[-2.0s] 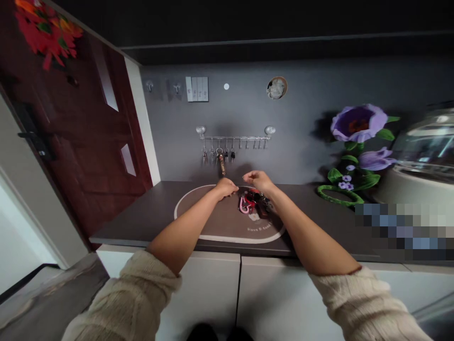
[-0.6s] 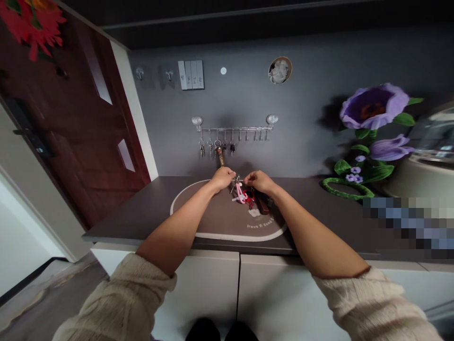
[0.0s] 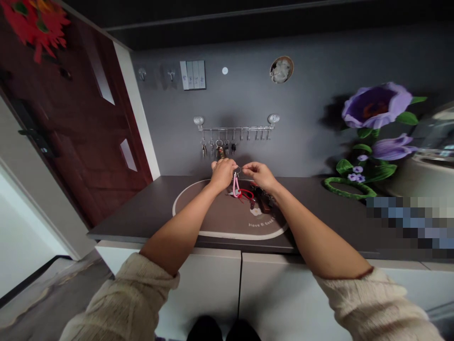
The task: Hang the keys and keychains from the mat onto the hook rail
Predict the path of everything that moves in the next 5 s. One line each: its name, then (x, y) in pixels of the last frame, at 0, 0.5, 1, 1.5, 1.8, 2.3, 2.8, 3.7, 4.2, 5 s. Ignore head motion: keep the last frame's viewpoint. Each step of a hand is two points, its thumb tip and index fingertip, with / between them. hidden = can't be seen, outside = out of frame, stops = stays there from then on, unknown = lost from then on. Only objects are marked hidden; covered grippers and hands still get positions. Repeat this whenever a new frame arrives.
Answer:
pink loop keychain with key: (236, 184) (235, 180) (236, 176) (236, 172) (238, 170) (241, 164) (243, 161) (240, 169) (241, 173) (252, 166)
red strap keychain with keys: (245, 194) (243, 194) (243, 191) (241, 188) (241, 188) (240, 186) (240, 182) (233, 177) (231, 164) (232, 188)
left hand: (236, 166)/(236, 169) (239, 162)/(239, 165) (238, 157)/(238, 160) (235, 154)/(236, 156) (234, 157)/(236, 157) (235, 163)/(236, 163) (244, 178)/(239, 179) (235, 169)/(236, 171) (230, 159)/(231, 159) (236, 186)/(233, 189)
right hand: (244, 170)/(243, 169) (241, 167)/(242, 167) (242, 162)/(244, 163) (241, 156)/(243, 159) (242, 154)/(244, 158) (247, 149)/(248, 153) (252, 148)/(254, 153) (251, 159)/(252, 161) (252, 162)/(253, 164) (260, 151)/(260, 154)

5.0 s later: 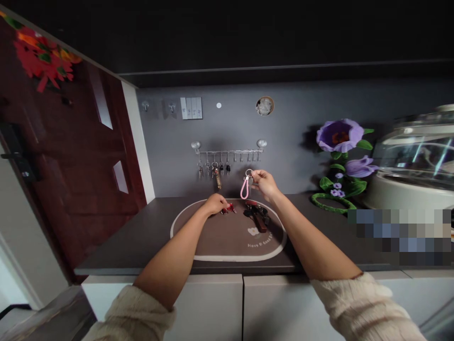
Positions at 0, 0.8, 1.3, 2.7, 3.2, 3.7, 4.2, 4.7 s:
pink loop keychain with key: (245, 187) (234, 170) hidden (230, 175) stops
red strap keychain with keys: (228, 208) (227, 208) (227, 208) (225, 206) (228, 201) (229, 200) (229, 199) (239, 184)
left hand: (231, 205)/(229, 209) (221, 182)/(223, 184) (219, 182)/(220, 185) (228, 197)/(227, 200) (232, 190)/(232, 193) (232, 187)/(232, 189) (230, 183)/(230, 184) (228, 181)/(227, 183)
right hand: (251, 172)/(252, 175) (239, 159)/(239, 162) unknown

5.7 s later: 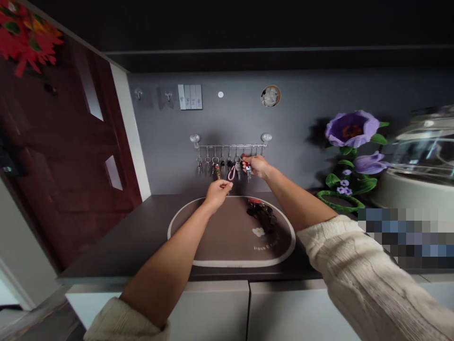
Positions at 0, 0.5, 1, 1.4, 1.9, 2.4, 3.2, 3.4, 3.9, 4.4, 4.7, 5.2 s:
brown leather strap keychain with black keys: (264, 218) (264, 218) (264, 218) (264, 218) (264, 218) (262, 219) (258, 211) (260, 209) (258, 204) (256, 198) (255, 195) (257, 179)
left hand: (233, 184)/(232, 186) (232, 184)/(232, 186) (234, 186)/(233, 188) (241, 194)/(240, 195) (244, 197)/(244, 199) (248, 202)/(247, 203) (252, 192)/(251, 193) (253, 191)/(252, 190) (250, 185)/(250, 186) (249, 183)/(248, 182) (246, 182)/(247, 181) (241, 181)/(241, 183)
right hand: (243, 160)/(243, 160) (243, 163)/(243, 165) (246, 169)/(246, 166) (253, 178)/(252, 174) (258, 202)/(254, 201) (256, 205)/(252, 205) (255, 192)/(254, 194) (256, 188)/(253, 189) (256, 183)/(253, 183) (255, 182)/(254, 184) (255, 180)/(255, 182) (261, 160)/(261, 163)

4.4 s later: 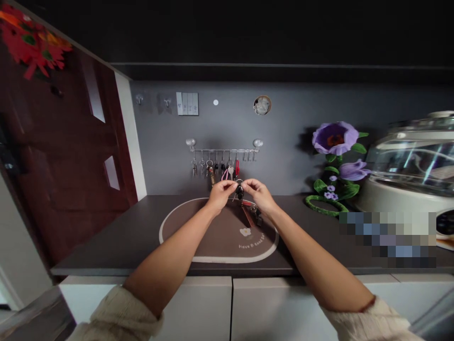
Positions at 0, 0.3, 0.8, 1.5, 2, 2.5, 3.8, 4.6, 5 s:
brown leather strap keychain with black keys: (243, 199) (242, 196) (245, 181) (246, 174) (245, 175) stops
bunch of dark metal keys: (258, 217) (258, 217) (258, 217) (258, 217) (258, 217) (258, 217) (256, 215) (254, 214) (251, 209)
left hand: (237, 185)/(238, 184) (236, 183)/(237, 183) (231, 183)/(232, 185) (230, 182)/(231, 185) (229, 182)/(230, 184) (232, 184)/(233, 187) (242, 206)/(243, 207) (243, 205)/(244, 205) (247, 201)/(246, 201)
right hand: (244, 184)/(243, 186) (243, 182)/(244, 184) (249, 164)/(250, 167) (247, 159)/(249, 164) (246, 164)/(247, 167) (247, 167)/(246, 168) (254, 208)/(254, 208) (250, 205)/(253, 205) (250, 198)/(250, 198)

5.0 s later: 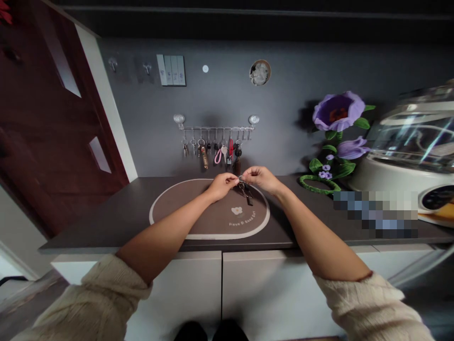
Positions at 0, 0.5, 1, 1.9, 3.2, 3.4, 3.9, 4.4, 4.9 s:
bunch of dark metal keys: (244, 189) (240, 183) (239, 181) (247, 149) stops
left hand: (240, 181)/(240, 181) (239, 173)/(239, 173) (237, 168)/(238, 168) (231, 167)/(231, 170) (230, 167)/(231, 170) (230, 167)/(231, 170) (230, 168)/(230, 170) (227, 177)/(228, 177) (224, 181)/(225, 181)
right hand: (243, 178)/(244, 178) (244, 171)/(242, 171) (242, 170)/(241, 170) (249, 138)/(249, 140) (247, 149)/(248, 146) (248, 152)/(249, 148) (249, 157)/(249, 153) (238, 180)/(238, 179) (232, 185)/(232, 185)

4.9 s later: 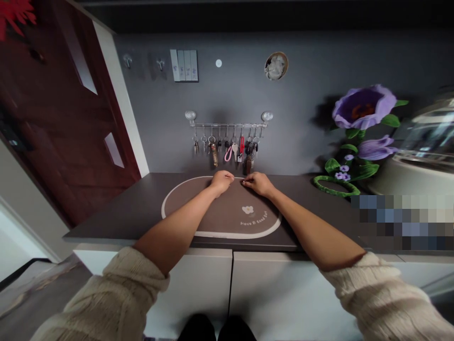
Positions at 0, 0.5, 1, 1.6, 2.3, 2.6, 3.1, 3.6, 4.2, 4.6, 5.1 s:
key with red-brown tag: (246, 182) (244, 180) (244, 182) (243, 177) (264, 159) (270, 144) (266, 144) (265, 147) stops
left hand: (234, 180)/(235, 179) (238, 178)/(239, 176) (243, 175)/(243, 175) (244, 168)/(242, 171) (243, 172)/(241, 174) (244, 173)/(242, 175) (243, 172)/(242, 175) (243, 171)/(241, 175) (241, 170)/(240, 173) (238, 170)/(237, 173) (218, 175)/(214, 157)
right hand: (243, 184)/(242, 183) (246, 181)/(244, 182) (246, 175)/(244, 175) (247, 170)/(247, 171) (267, 150)/(265, 154) (272, 139)/(270, 139) (264, 138)/(264, 139) (265, 143)/(265, 143) (266, 144)/(264, 144) (265, 155)/(265, 154) (245, 170)/(246, 159)

